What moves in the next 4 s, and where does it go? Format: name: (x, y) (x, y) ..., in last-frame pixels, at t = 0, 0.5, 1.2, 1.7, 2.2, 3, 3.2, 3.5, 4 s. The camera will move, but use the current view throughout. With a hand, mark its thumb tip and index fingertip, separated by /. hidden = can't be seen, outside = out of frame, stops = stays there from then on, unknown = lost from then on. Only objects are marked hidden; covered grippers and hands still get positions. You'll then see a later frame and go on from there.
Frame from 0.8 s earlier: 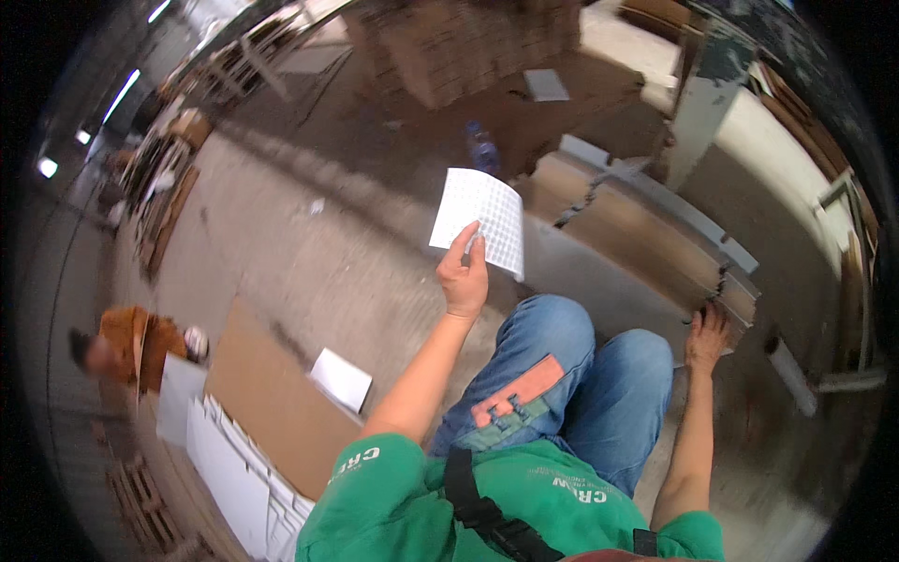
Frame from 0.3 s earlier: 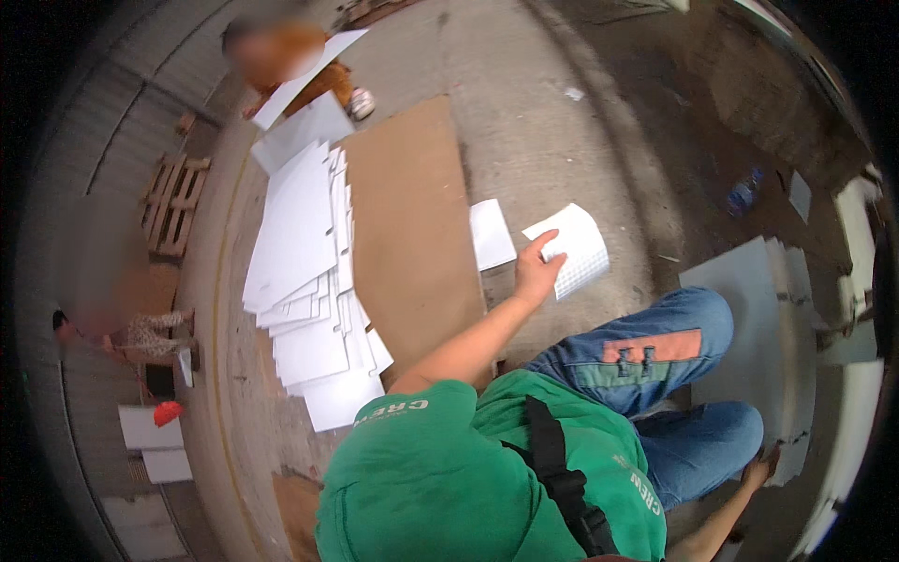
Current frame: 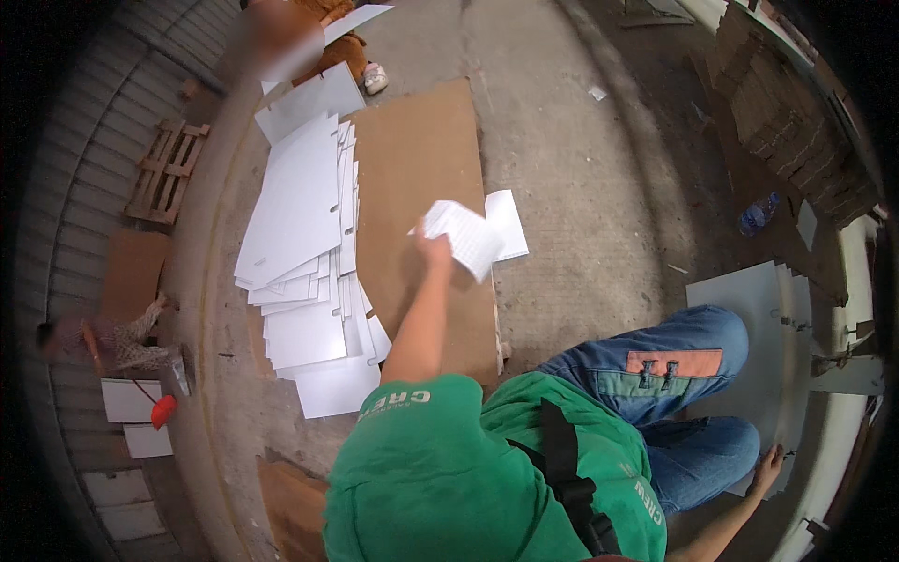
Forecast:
white sticker sheet with grid pattern: (464, 237) (445, 259) (463, 231) (463, 231) (463, 231) (463, 231) (463, 231) (463, 231) hidden
left hand: (455, 235)/(433, 216) (432, 280)/(410, 287) (661, 261)/(660, 253) (732, 261)/(728, 259) (750, 239)/(745, 238) (533, 301)/(521, 315) (473, 300)/(470, 316) (473, 313)/(472, 327) (700, 279)/(694, 267)
right hand: (774, 454)/(781, 450) (761, 416)/(755, 432) (742, 444)/(740, 457) (730, 469)/(729, 480) (726, 424)/(733, 427) (721, 431)/(726, 431) (714, 435)/(719, 435) (719, 440)/(722, 437) (568, 497)/(560, 490)

